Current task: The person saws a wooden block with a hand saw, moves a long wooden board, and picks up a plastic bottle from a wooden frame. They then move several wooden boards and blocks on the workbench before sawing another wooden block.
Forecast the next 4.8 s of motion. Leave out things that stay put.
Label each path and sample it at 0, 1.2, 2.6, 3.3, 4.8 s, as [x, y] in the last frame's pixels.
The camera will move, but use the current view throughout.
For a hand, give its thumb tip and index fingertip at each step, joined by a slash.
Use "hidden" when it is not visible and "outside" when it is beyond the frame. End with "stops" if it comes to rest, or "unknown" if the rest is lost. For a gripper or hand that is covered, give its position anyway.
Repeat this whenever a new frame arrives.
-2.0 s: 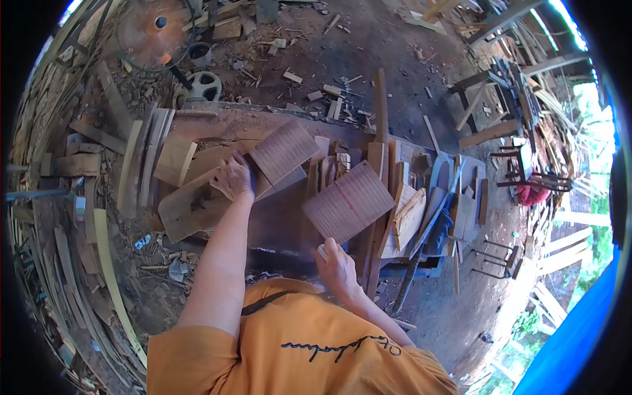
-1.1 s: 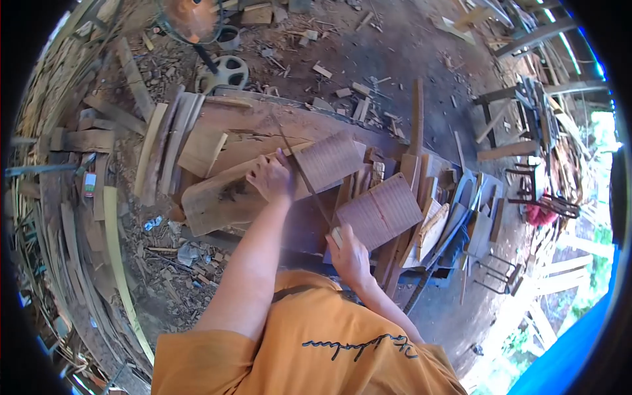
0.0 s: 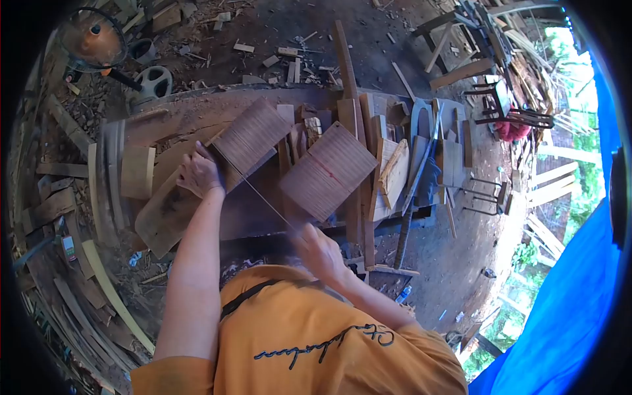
hand saw: [255, 190] [234, 161] [220, 149] [236, 164] [239, 135]
long curved wooden board: [210, 173] [210, 165] [207, 170] [211, 169] [193, 190]
left hand: [200, 145]/[200, 157] [196, 144]/[192, 154] [197, 143]/[196, 154] [202, 141]/[200, 152] [244, 168]/[208, 141]
right hand: [296, 239]/[302, 234] [266, 198]/[275, 191] [254, 185]/[260, 176] [266, 208]/[276, 201] [295, 243]/[306, 239]

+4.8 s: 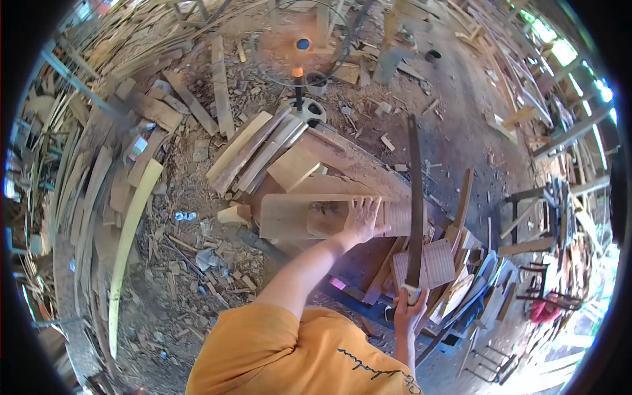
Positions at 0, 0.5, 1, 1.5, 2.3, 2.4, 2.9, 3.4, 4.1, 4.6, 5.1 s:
hand saw: [417, 207] [409, 217] [389, 232] [390, 229] [384, 226] [377, 226] [376, 225] [376, 225] [374, 214] [379, 240] [386, 267]
left hand: [388, 229]/[377, 196] [366, 243]/[367, 198] [362, 241]/[357, 198] [361, 241]/[358, 198] [368, 210]/[355, 198] [361, 201]/[352, 201] [362, 194]/[353, 196] [358, 197]/[351, 200] [361, 197]/[352, 200] [357, 197]/[348, 199] [356, 204]/[351, 198]
right hand: [403, 291]/[410, 292] [406, 293]/[415, 290] [399, 293]/[409, 289] [396, 289]/[404, 286] [391, 295]/[398, 298] [385, 294]/[393, 297] [379, 285]/[389, 286] [383, 291]/[391, 288] [373, 243]/[382, 244] [378, 275]/[386, 277] [391, 314]/[398, 314]

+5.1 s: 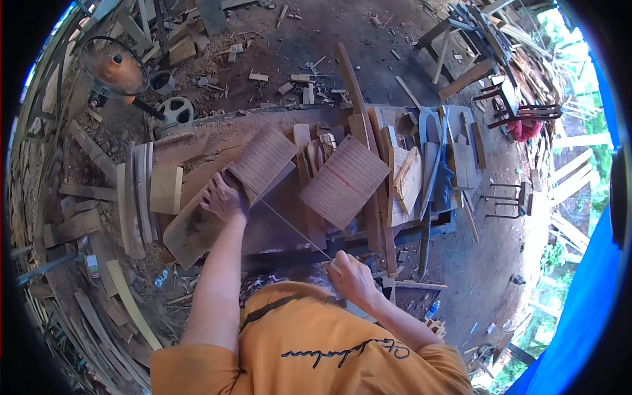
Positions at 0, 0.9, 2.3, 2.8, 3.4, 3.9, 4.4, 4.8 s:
hand saw: [286, 223] [281, 217] [238, 180] [256, 191] [261, 193] [285, 208] [277, 209] [285, 210]
long curved wooden board: [229, 195] [227, 195] [217, 200] [221, 197] [223, 194] stops
right hand: [328, 266]/[336, 262] [316, 252]/[323, 243] [291, 234]/[300, 229] [312, 248]/[323, 244] [323, 253]/[333, 246] [324, 250]/[334, 244] [307, 239]/[315, 229] [325, 245]/[332, 241]

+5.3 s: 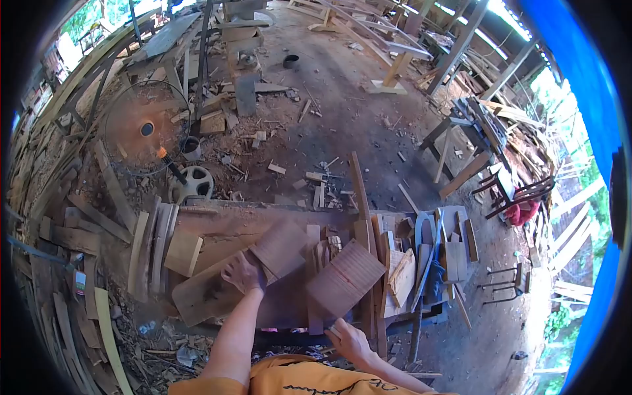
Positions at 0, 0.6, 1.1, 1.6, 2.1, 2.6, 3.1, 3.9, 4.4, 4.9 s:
hand saw: [299, 298] [281, 281] [279, 278] [275, 276] [278, 277] [266, 265] [265, 265] [293, 290] [285, 287] [273, 271]
right hand: [325, 328]/[332, 321] [307, 313]/[315, 307] [304, 309]/[311, 303] [299, 305]/[306, 300] [302, 306]/[310, 300] [285, 292]/[293, 285] [289, 296]/[297, 290] [317, 325]/[326, 320] [309, 321]/[317, 314] [303, 315]/[310, 310]

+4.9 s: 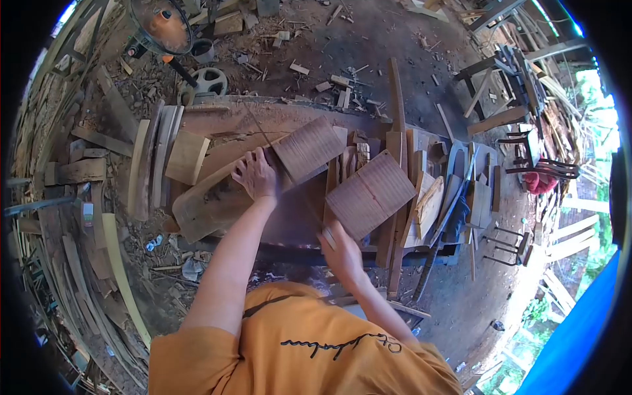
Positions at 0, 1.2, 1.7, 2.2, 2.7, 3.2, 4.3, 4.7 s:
hand saw: [291, 178] [286, 167] [290, 174] [290, 174] [298, 179] [285, 156] [299, 197] [302, 187]
left hand: [261, 159]/[258, 153] [265, 152]/[257, 149] [262, 154]/[255, 150] [264, 155]/[260, 149] [263, 153]/[258, 146] [275, 159]/[270, 152] [274, 158]/[266, 154] [265, 155]/[257, 145]
right hand: [321, 235]/[330, 229] [320, 228]/[331, 219] [328, 239]/[335, 223] [334, 244]/[345, 238] [338, 249]/[350, 246] [303, 213]/[315, 206] [318, 254]/[330, 247] [321, 230]/[330, 228]

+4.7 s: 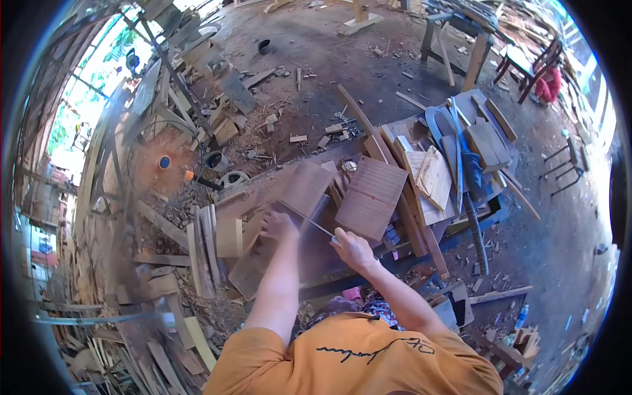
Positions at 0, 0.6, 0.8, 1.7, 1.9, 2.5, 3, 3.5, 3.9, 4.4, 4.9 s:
hand saw: [301, 215] [313, 218] [297, 207] [301, 213] [293, 204] [307, 212] [299, 205] [305, 212] [290, 199] [286, 198] [294, 223]
right hand: [334, 243]/[340, 238] [347, 248]/[351, 241] [333, 239]/[336, 232] [331, 243]/[336, 238] [326, 233]/[329, 229] [348, 249]/[352, 243] [332, 241]/[337, 234] [340, 248]/[345, 242] [321, 229]/[323, 224] [324, 230]/[327, 224] [324, 258]/[331, 252]

